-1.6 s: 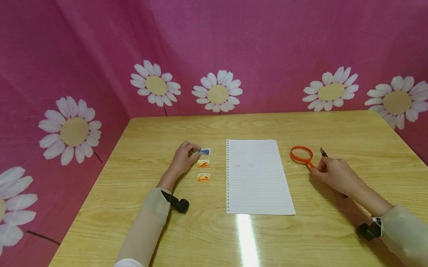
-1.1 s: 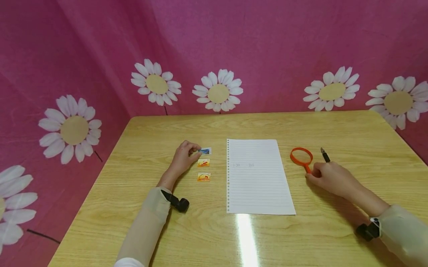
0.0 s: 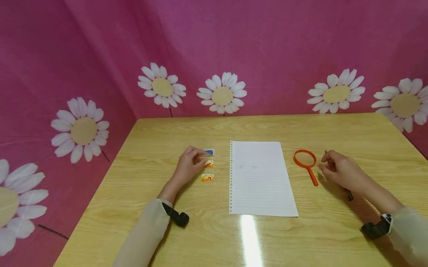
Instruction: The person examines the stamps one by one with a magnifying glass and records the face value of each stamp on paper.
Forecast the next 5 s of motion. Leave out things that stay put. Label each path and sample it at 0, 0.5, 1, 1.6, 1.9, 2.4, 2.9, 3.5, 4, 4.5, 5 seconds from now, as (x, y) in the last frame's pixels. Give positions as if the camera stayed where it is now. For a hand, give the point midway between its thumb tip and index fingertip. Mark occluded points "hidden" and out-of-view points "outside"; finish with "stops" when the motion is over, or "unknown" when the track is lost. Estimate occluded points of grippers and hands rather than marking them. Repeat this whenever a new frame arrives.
black pen: (338, 174) (338, 174) (338, 174) (342, 177) (344, 175) (344, 171) (346, 172) (338, 166) (370, 140) (364, 151) (332, 153)
left hand: (210, 157) (216, 166) (225, 178) (237, 197) stops
right hand: (319, 164) (324, 158) (324, 156) (324, 156) (325, 156) (326, 155) (334, 156) (335, 154) (342, 145) (337, 153) (313, 156)

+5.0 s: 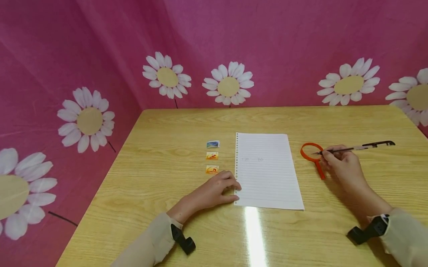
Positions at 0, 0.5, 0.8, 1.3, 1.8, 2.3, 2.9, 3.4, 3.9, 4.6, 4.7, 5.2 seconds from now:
black pen: (354, 148) (323, 148) (312, 148) (306, 148) (304, 148) (306, 148) stops
right hand: (321, 151) (296, 153) (287, 154) (283, 154) (282, 155) (284, 155) stops

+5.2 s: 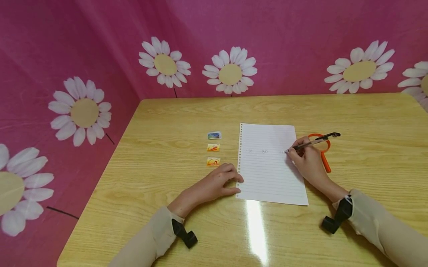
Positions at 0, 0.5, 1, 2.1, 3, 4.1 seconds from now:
black pen: (313, 142) (318, 142) (322, 143) (394, 153) (398, 154) hidden
right hand: (291, 147) (292, 145) (295, 145) (350, 145) (361, 144) unknown

